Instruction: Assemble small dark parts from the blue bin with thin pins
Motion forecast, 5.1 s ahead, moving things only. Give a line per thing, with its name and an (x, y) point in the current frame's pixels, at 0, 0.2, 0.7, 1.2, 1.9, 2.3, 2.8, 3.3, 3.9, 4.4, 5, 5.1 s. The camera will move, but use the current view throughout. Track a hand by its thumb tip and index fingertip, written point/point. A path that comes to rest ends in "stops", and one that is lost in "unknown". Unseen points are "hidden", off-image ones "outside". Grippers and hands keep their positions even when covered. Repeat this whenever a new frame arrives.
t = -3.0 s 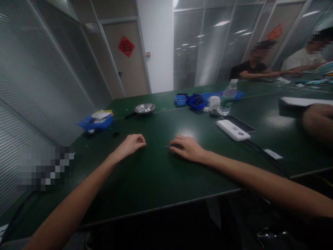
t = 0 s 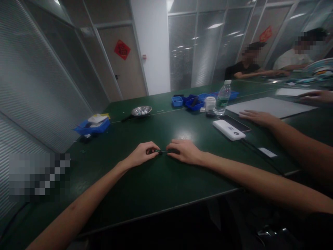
small black plastic part: (158, 152) (159, 153) (159, 154) (161, 151) (163, 152) (157, 152) (142, 142) (127, 140) (112, 137) stops
left hand: (155, 159)/(157, 157) (157, 159)/(160, 159) (161, 162)/(162, 160) (160, 160)/(163, 155) (159, 160)/(164, 150) (156, 159)/(163, 153) (140, 148)/(142, 145) (111, 141)/(112, 135) (154, 152)/(157, 150) (117, 138)/(118, 138) (108, 141)/(107, 140) (109, 141)/(108, 140)

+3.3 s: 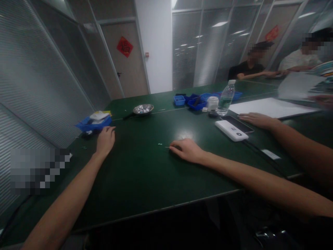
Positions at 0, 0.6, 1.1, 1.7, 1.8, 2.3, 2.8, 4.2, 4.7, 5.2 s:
small black plastic part: (129, 138) (113, 135) (113, 135) (113, 135) (113, 135) (113, 135) (114, 135) (158, 150) stops
left hand: (112, 139)/(114, 133) (156, 150)/(158, 149) (119, 136)/(119, 135) (110, 138)/(109, 137) (110, 139)/(109, 138) (110, 139)/(109, 138) (111, 141)/(111, 140) (156, 156)/(158, 154) (157, 157)/(159, 155) (157, 157)/(160, 155)

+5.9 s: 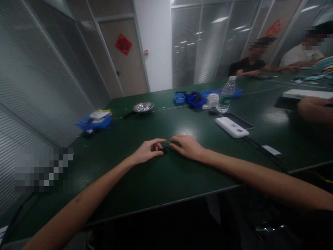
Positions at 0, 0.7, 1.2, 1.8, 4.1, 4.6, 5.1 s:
small black plastic part: (163, 150) (159, 147) (110, 135) (104, 136) hidden (106, 134) (156, 149)
left hand: (161, 158)/(164, 146) (156, 154)/(160, 150) (110, 141)/(110, 138) (97, 144)/(94, 142) (104, 140)/(104, 141) (104, 140)/(105, 140) (154, 154)/(157, 154)

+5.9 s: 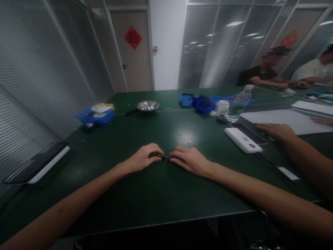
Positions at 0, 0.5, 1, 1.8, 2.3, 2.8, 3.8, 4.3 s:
small black-handled screwdriver: (175, 158) (174, 158) (173, 155) (182, 144) stops
small black plastic part: (161, 157) (162, 158) (161, 155) (160, 156) (126, 134) hidden hidden hidden
left hand: (159, 164)/(162, 162) (163, 167)/(164, 163) (162, 164)/(164, 161) (159, 169)/(164, 169) (127, 140)/(128, 141) (116, 137)/(117, 137) (119, 138)/(122, 135) (119, 137)/(122, 134)
right hand: (171, 166)/(167, 162) (170, 167)/(166, 162) (167, 164)/(164, 161) (176, 151)/(175, 149) stops

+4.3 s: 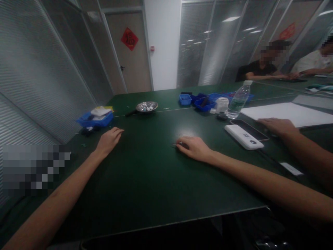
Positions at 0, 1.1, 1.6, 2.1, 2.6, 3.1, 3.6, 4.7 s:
small black-handled screwdriver: (182, 145) (183, 146) (182, 146) (182, 145) (181, 148) (177, 154) (176, 155) (174, 158)
small black plastic part: hidden (119, 133) (119, 133) (118, 132) (118, 133) (160, 155) (161, 155) (163, 160)
left hand: (118, 139)/(122, 136) (116, 137)/(114, 136) (116, 139)/(118, 138) (116, 138)/(117, 138) (116, 137)/(117, 137) (159, 163)/(159, 160) (159, 163)/(159, 160) (161, 168)/(161, 163)
right hand: (177, 152)/(175, 150) (176, 152)/(175, 150) (176, 152)/(175, 150) (176, 152)/(175, 150) (175, 154)/(174, 152) (171, 162)/(170, 157) (172, 162)/(167, 156) (170, 167)/(162, 159)

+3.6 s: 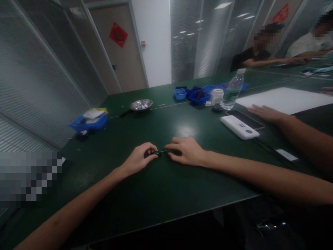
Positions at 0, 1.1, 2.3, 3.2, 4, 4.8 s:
small black-handled screwdriver: (172, 151) (170, 156) (175, 144) stops
small black plastic part: (157, 153) (159, 158) (125, 137) (109, 137) stops
left hand: (155, 161)/(155, 158) (157, 166)/(158, 162) (124, 145)/(124, 141) (97, 143)/(96, 141) (96, 139)/(96, 138) (101, 140)/(100, 138)
right hand: (168, 160)/(163, 153) (166, 165)/(158, 158) (169, 150)/(168, 148) stops

